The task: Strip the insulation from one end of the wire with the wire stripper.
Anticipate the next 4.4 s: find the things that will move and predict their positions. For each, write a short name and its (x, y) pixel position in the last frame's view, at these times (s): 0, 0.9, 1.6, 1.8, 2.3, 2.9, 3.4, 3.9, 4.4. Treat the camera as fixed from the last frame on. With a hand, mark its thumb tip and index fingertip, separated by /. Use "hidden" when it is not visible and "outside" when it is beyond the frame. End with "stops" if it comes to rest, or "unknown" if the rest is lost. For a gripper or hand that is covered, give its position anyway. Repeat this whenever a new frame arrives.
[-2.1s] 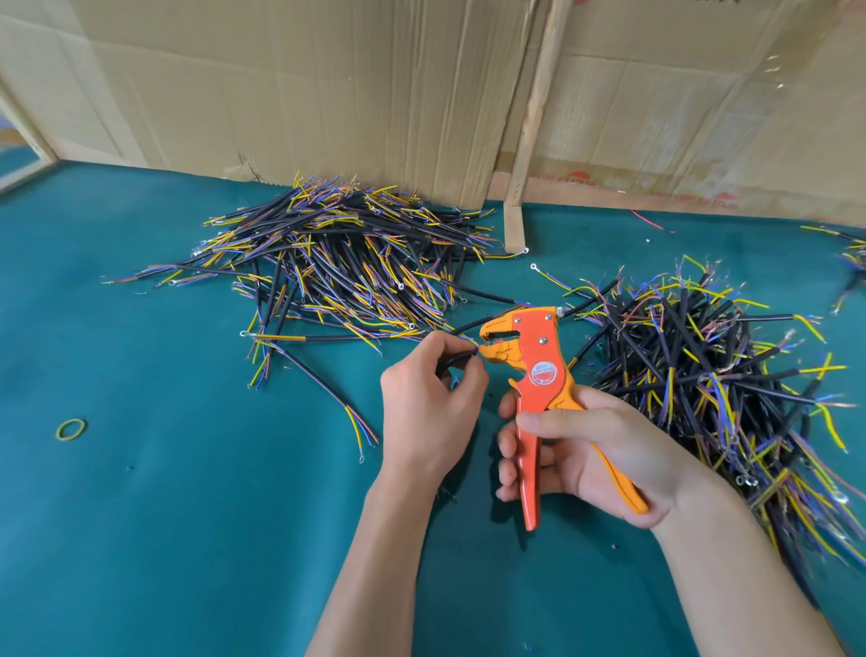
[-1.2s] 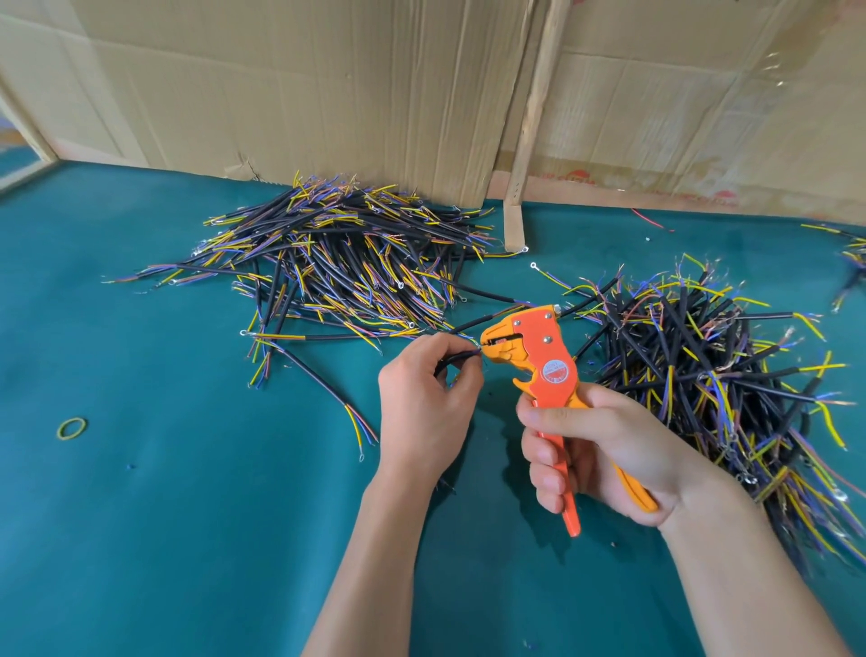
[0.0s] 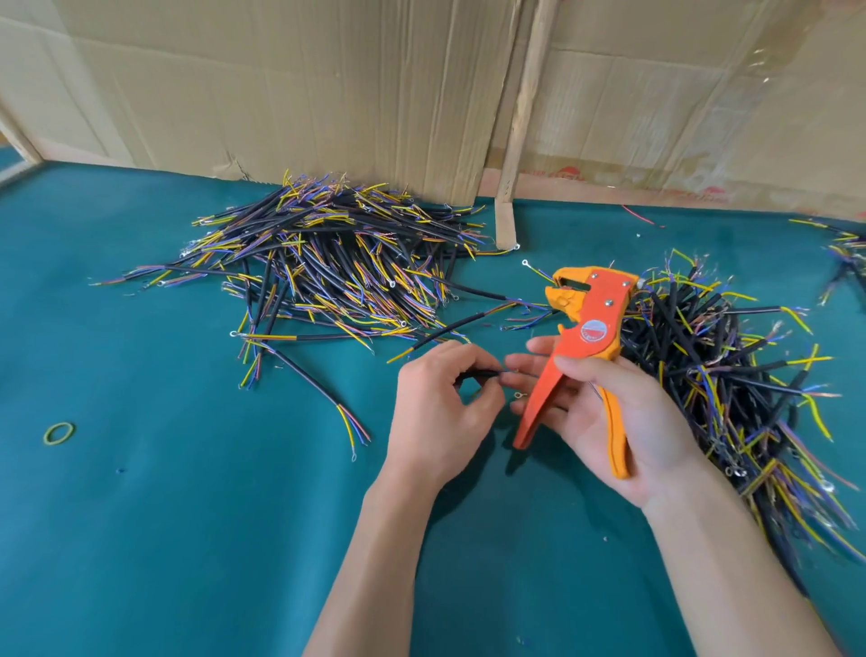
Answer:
orange wire stripper: (593, 337) (590, 337) (595, 341) (608, 330) (561, 345) (558, 343) (561, 328) (561, 338) (525, 336)
black wire with colored ends: (476, 374) (467, 370) (463, 367) (473, 372) (497, 381) (496, 379) (475, 375) (497, 383) (486, 388)
left hand: (485, 384)/(499, 376) (485, 377)/(498, 371) (478, 369)/(490, 365) (479, 373)/(489, 367) (495, 378)/(503, 372) (497, 374)/(502, 370) (478, 372)/(486, 367) (504, 385)/(509, 378) (505, 392)/(513, 390)
right hand: (552, 366)/(523, 347) (553, 359)/(524, 347) (566, 351)/(539, 337) (547, 357)/(556, 344) (524, 373)/(527, 358) (522, 376)/(520, 353) (549, 375)/(543, 350) (527, 373)/(525, 350) (535, 382)/(527, 361)

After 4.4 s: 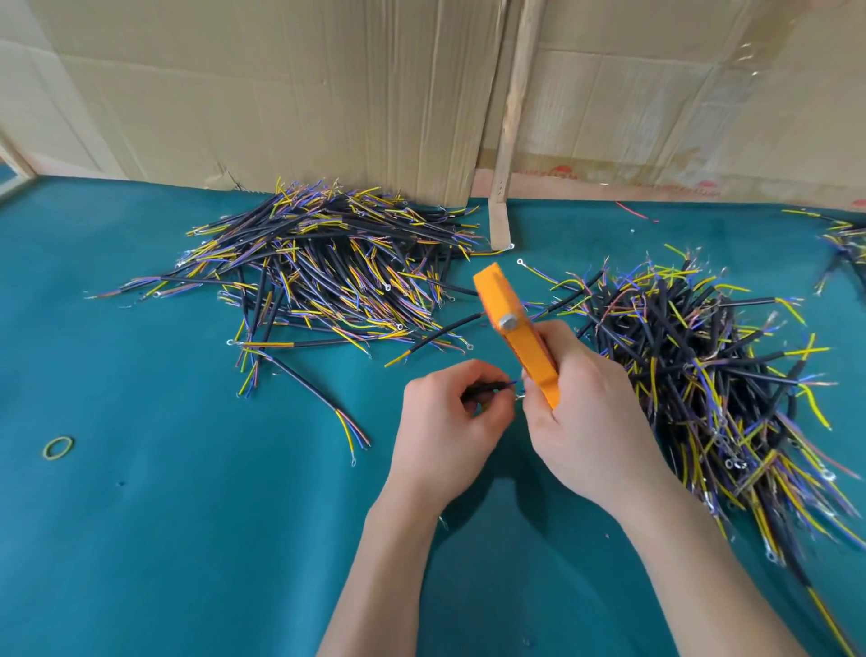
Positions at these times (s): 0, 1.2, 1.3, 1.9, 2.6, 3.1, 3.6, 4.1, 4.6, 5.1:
orange wire stripper: (521, 336) (583, 340) (578, 342) (581, 336) (536, 369) (528, 377) (532, 367) (527, 379) (535, 376) (542, 358)
black wire with colored ends: (484, 389) (494, 386) (495, 385) (494, 383) (428, 361) stops
left hand: (503, 392)/(511, 390) (498, 383)/(510, 377) (496, 382)/(508, 376) (501, 380)/(509, 373) (446, 356)/(453, 356) (442, 361)/(451, 352) (443, 358)/(454, 351) (435, 356)/(445, 350) (445, 359)/(453, 352) (442, 353)/(451, 349)
right hand: (532, 381)/(523, 361) (529, 379)/(530, 360) (528, 379)/(527, 363) (522, 374)/(531, 353) (507, 426)/(489, 407) (495, 439)/(489, 425) (487, 400)/(528, 423) (504, 448)/(487, 418) (494, 424)/(509, 429) (492, 400)/(510, 408)

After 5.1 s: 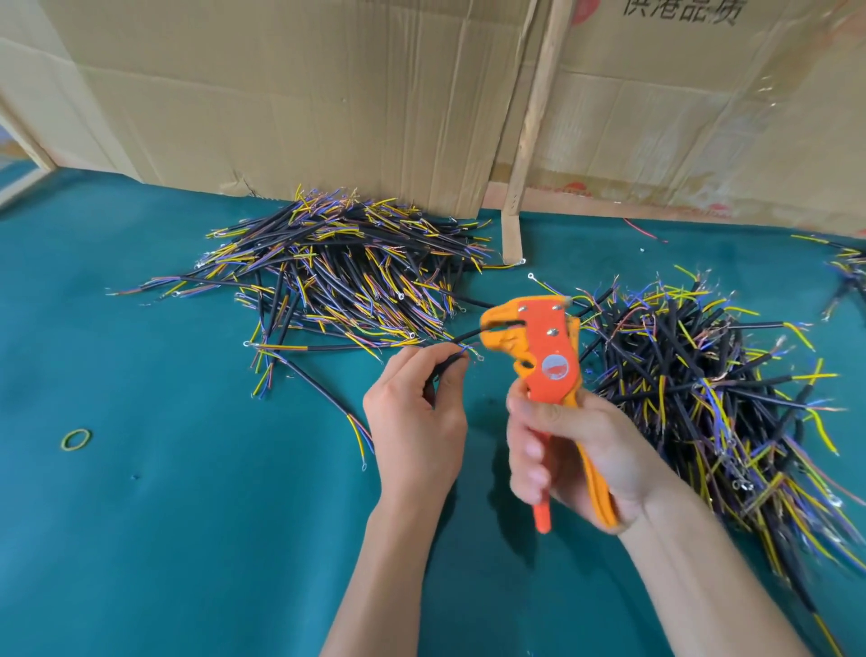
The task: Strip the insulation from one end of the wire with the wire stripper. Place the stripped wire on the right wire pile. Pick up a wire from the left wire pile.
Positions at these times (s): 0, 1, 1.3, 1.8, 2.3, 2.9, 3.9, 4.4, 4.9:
orange wire stripper: (555, 371) (540, 372) (539, 370) (542, 369) (560, 363) (542, 379) (596, 363) (626, 355) (688, 352)
black wire with colored ends: hidden hidden hidden hidden (434, 350) (466, 383) (520, 355) (550, 339) (614, 305)
black wire with ring terminal: hidden hidden hidden hidden hidden hidden (437, 305) (501, 401) (335, 309)
black wire with ring terminal: hidden hidden hidden hidden hidden hidden (482, 352) (508, 374) (556, 425)
left hand: (454, 363)/(464, 358) (388, 266)/(369, 256) (391, 268)/(361, 262) (388, 260)/(375, 274) (440, 394)/(437, 412) (489, 469)/(490, 476) (379, 341)/(400, 335) (499, 320)/(510, 356) (346, 238)/(340, 271)
right hand: (506, 411)/(521, 419) (508, 410)/(474, 385) (498, 406)/(476, 384) (503, 403)/(479, 382) (527, 388)/(481, 369) (522, 418)/(473, 398) unknown

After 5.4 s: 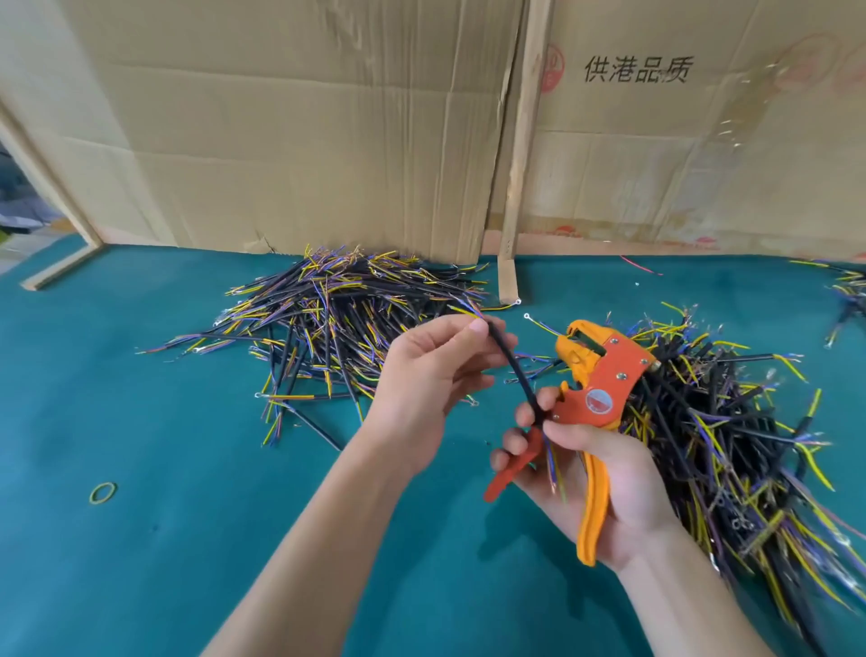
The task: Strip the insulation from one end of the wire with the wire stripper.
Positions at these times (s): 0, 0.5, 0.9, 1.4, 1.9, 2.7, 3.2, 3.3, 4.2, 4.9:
orange wire stripper: (597, 406) (570, 418) (571, 412) (577, 409) (565, 413) (524, 423) (521, 431) (517, 434) (521, 434) (521, 423)
black wire with colored ends: (516, 368) (475, 376) (448, 401) (479, 441) (453, 509) (436, 418) stops
left hand: (483, 326)/(502, 331) (451, 315)/(447, 310) (460, 352)/(458, 332) (495, 396)/(493, 419) (477, 406)/(471, 415) (449, 410)/(453, 413) (448, 407)/(452, 404) (446, 410)/(453, 403) (449, 414)/(455, 407) (454, 409)/(453, 409)
right hand: (539, 431)/(535, 408) (514, 449)/(477, 418) (521, 437)/(486, 412) (524, 428)/(496, 396) (522, 434)/(493, 408) (513, 483)/(486, 433) (488, 467)/(474, 443) (484, 471)/(471, 456) (485, 467)/(475, 462) (471, 433)/(503, 465)

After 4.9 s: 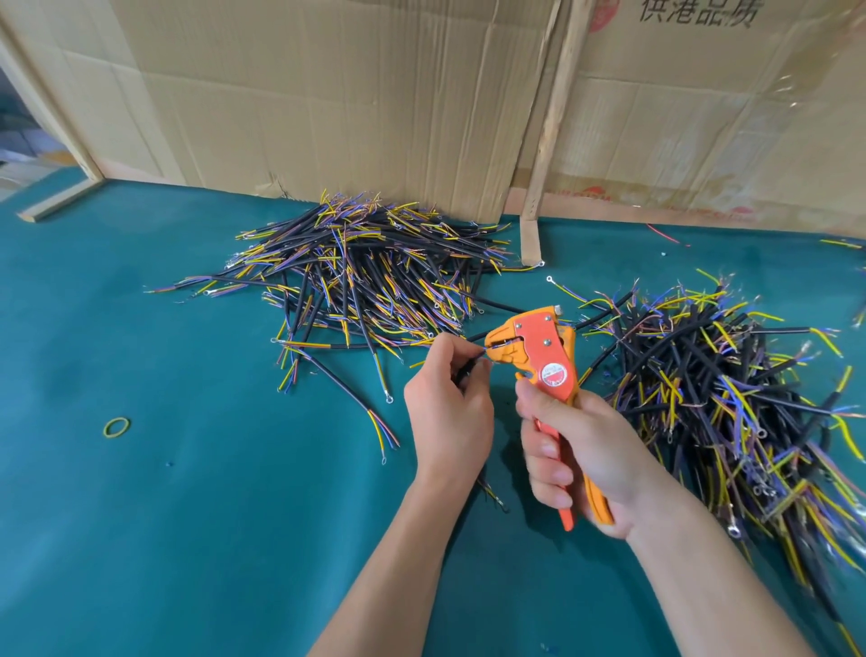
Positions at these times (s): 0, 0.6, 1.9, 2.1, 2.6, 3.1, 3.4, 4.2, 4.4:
orange wire stripper: (553, 379) (558, 387) (551, 401) (548, 403) (550, 400) (557, 394) (556, 392) (548, 391) (548, 391)
black wire with colored ends: (464, 371) (461, 454) (460, 463) (458, 463) (458, 463) (449, 461) stops
left hand: (478, 365)/(478, 364) (469, 359)/(476, 363) (477, 378)/(470, 378) (475, 379)/(475, 377) (471, 381)/(472, 378) (483, 376)/(477, 367) (507, 369)/(483, 365) (490, 367)/(497, 346) (492, 368)/(486, 358)
right hand: (503, 386)/(531, 420) (525, 425)/(507, 415) (520, 448)/(515, 445) (518, 451)/(512, 444) (517, 444)/(520, 444) (518, 426)/(536, 439) (514, 422)/(531, 434) (503, 423)/(519, 431) (505, 421)/(520, 432)

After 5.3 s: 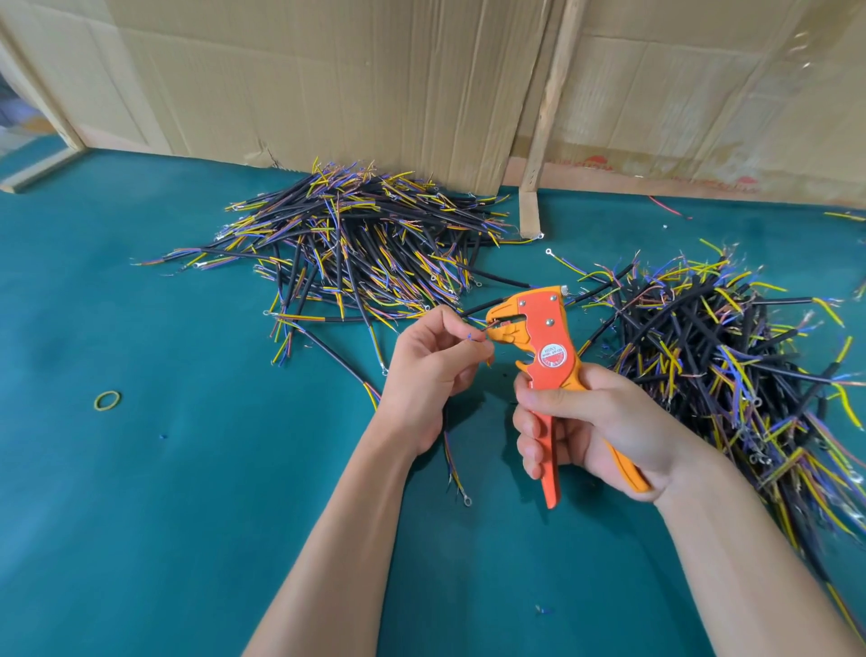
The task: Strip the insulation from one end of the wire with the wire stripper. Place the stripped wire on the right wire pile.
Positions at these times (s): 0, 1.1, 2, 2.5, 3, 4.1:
orange wire stripper: (552, 362) (556, 361) (554, 351) (570, 340) (597, 332) (549, 338)
black wire with colored ends: (444, 433) (447, 434) (449, 429) (454, 403) (462, 344) hidden
left hand: (490, 350)/(471, 343) (489, 354)/(471, 344) (486, 349)/(470, 341) (462, 317)/(475, 316) (416, 306)/(407, 306) (594, 215)/(598, 222)
right hand: (516, 402)/(527, 409) (518, 401)/(531, 410) (511, 386)/(519, 389) (535, 369)/(510, 356) (572, 368)/(521, 350) (523, 393)/(492, 352)

